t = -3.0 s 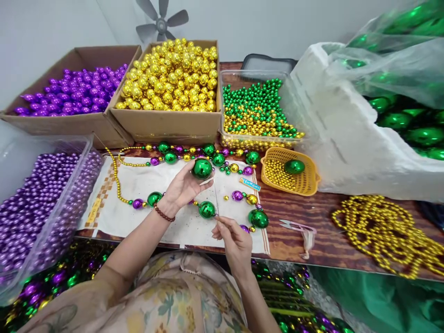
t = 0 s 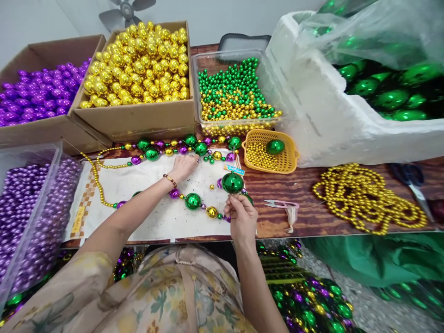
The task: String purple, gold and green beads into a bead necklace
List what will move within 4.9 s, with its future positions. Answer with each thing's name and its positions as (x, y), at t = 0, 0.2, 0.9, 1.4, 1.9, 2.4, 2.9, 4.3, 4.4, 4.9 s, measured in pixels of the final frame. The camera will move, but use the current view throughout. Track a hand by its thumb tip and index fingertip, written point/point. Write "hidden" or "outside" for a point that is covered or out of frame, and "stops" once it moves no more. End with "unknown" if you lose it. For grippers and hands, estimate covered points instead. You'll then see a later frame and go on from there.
long beading needle: (234, 163) (243, 156) (256, 9) (208, 105) (191, 183) (189, 183) (187, 183) (262, 133) (234, 149) outside
large green bead: (232, 183) (240, 175) (256, 72) (218, 142) (200, 191) (199, 196) (199, 197) (203, 169) (203, 168) (206, 176)
small purple bead: hidden (196, 158) (186, 178) (183, 178) (175, 167) (172, 165) (172, 165) hidden hidden hidden
left hand: (196, 162)/(196, 162) (197, 160)/(197, 158) (186, 175)/(187, 171) (182, 175)/(184, 172) (175, 165)/(181, 165) (172, 163)/(175, 162) (172, 162)/(177, 161) (220, 165)/(223, 166) (223, 163)/(226, 162) (219, 170)/(224, 167)
right hand: (230, 196)/(231, 200) (237, 191)/(238, 195) (247, 109)/(247, 128) (217, 163)/(219, 167) (204, 203)/(204, 207) (203, 207)/(204, 212) (204, 208)/(203, 213) (256, 131)/(248, 135) (236, 143)/(233, 147) (411, 100)/(407, 105)

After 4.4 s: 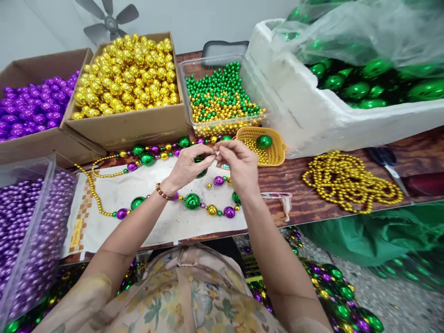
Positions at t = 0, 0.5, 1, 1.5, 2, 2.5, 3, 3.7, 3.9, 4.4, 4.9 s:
long beading needle: (226, 145) (410, 77) (406, 74) (401, 71) (291, 112) (249, 84) (204, 159) (194, 166) (197, 166) (185, 154) (182, 153)
large green bead: (200, 166) (203, 175) (203, 181) stops
medium gold bead: hidden hidden hidden hidden hidden hidden hidden hidden hidden (157, 109) (166, 122)
left hand: (218, 159)/(220, 159) (215, 168)/(219, 164) (201, 170)/(203, 172) (191, 180)/(194, 182) (191, 164)/(195, 164) (199, 161)/(203, 158) (166, 162)/(171, 158) (154, 91)/(144, 101) (156, 94)/(147, 97) (151, 108)/(161, 107) (159, 119)/(165, 117)
right hand: (228, 139)/(225, 144) (362, 90)/(359, 94) unknown

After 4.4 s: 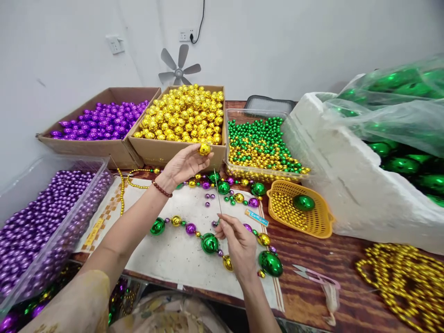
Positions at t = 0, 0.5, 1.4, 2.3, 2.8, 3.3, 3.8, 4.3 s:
long beading needle: (218, 194) (215, 192) (217, 194) (230, 188) (244, 188) (247, 192) (222, 192) (208, 201)
medium gold bead: (205, 148) (209, 160) (213, 174) (231, 202) (242, 206) (244, 211) (226, 212) (216, 218)
small green bead: hidden hidden hidden hidden hidden hidden (209, 185) (199, 182)
left hand: (200, 146)/(208, 147) (204, 156)/(210, 156) (211, 175)/(217, 166) (207, 206)/(210, 208) (200, 197)/(203, 196) (227, 203)/(228, 202) (209, 183)/(212, 181) (200, 181)/(203, 178)
right hand: (222, 221)/(216, 217) (221, 221)/(214, 217) (220, 212)/(214, 210) (231, 213)/(231, 214) (241, 217)/(240, 218) (242, 222)/(241, 223) (227, 224)/(226, 225) (221, 231)/(218, 231)

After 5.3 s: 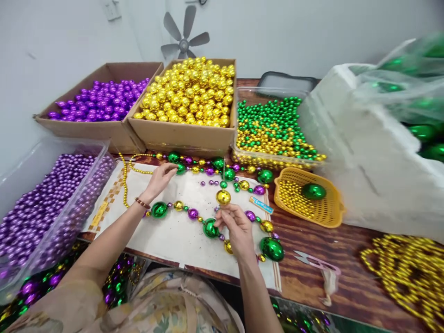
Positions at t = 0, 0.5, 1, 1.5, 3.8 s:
long beading needle: (224, 176) (243, 186) (250, 191) (250, 188) (225, 177)
medium gold bead: (223, 197) (240, 208) (247, 211) (246, 209) (223, 198)
small green bead: (223, 185) (242, 197) (249, 200) (249, 198) (225, 186)
left hand: (177, 169)/(179, 168) (245, 160)/(248, 162) (254, 149)/(259, 150) (251, 150)/(254, 152) (149, 120)/(145, 109)
right hand: (222, 211)/(221, 210) (241, 220)/(237, 222) (246, 221)/(242, 224) (246, 220)/(242, 223) (217, 211)/(221, 212)

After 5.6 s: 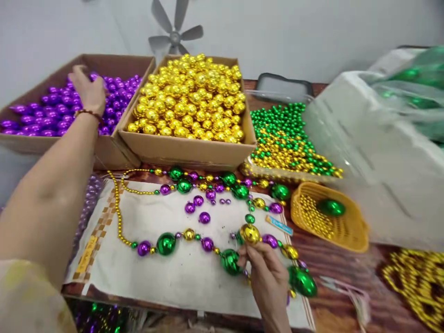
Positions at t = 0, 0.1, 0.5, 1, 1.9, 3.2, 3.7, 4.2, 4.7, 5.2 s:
long beading needle: (250, 205) (256, 206) (279, 211) (246, 225) (238, 222) (247, 195) (297, 209) (316, 215) (336, 201) outside
medium gold bead: (250, 234) (252, 234) (271, 238) (249, 251) (245, 248) (235, 228) (241, 242) (234, 235) (233, 226) (223, 247)
small green bead: (250, 218) (259, 223) (301, 248) (280, 274) (263, 263) (271, 249) (302, 279) (284, 267) (278, 252) hidden
medium purple bead: hidden (85, 60) (259, 231) (269, 225) (257, 225) (278, 235) (313, 261) (299, 258) (291, 242) (272, 227)
left hand: (174, 108)/(168, 102) (176, 106)/(172, 97) (238, 209)/(237, 191) (236, 194)/(240, 195) (232, 195)/(235, 195) (254, 207)/(250, 199) (285, 221)/(287, 221) (284, 226)/(282, 228) (277, 222)/(276, 216) (258, 216)/(261, 206)
right hand: (249, 246)/(248, 247) (255, 251)/(252, 251) (281, 267)/(275, 263) (272, 288)/(264, 285) (262, 281)/(255, 278) (243, 252)/(241, 255) (287, 214)/(281, 212) (302, 216)/(293, 217) (313, 212)/(295, 211) outside

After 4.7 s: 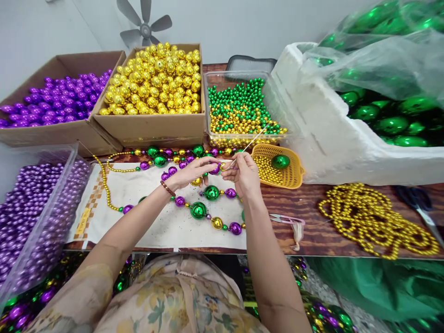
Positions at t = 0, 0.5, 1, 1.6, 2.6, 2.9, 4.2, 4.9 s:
long beading needle: (253, 142) (310, 78) (302, 65) (235, 90) (210, 113) (223, 116) (237, 139) (212, 154)
medium gold bead: (196, 180) (192, 200) stops
small green bead: (205, 175) hidden hidden hidden (179, 199) stops
medium purple bead: (214, 167) (208, 164) (197, 175) (182, 187) (173, 196) stops
left hand: (219, 166)/(224, 165) (212, 169)/(215, 162) (201, 175)/(201, 172) (188, 190)/(186, 187) (168, 187)/(172, 190) (167, 190)/(170, 194) (171, 192)/(172, 196) outside/(270, 308)
right hand: (237, 152)/(234, 159) (291, 109)/(287, 117) (281, 107)/(272, 117) (233, 128)/(233, 138) (203, 151)/(204, 151) (210, 150)/(212, 150) (229, 165)/(230, 163) (213, 184)/(211, 180)

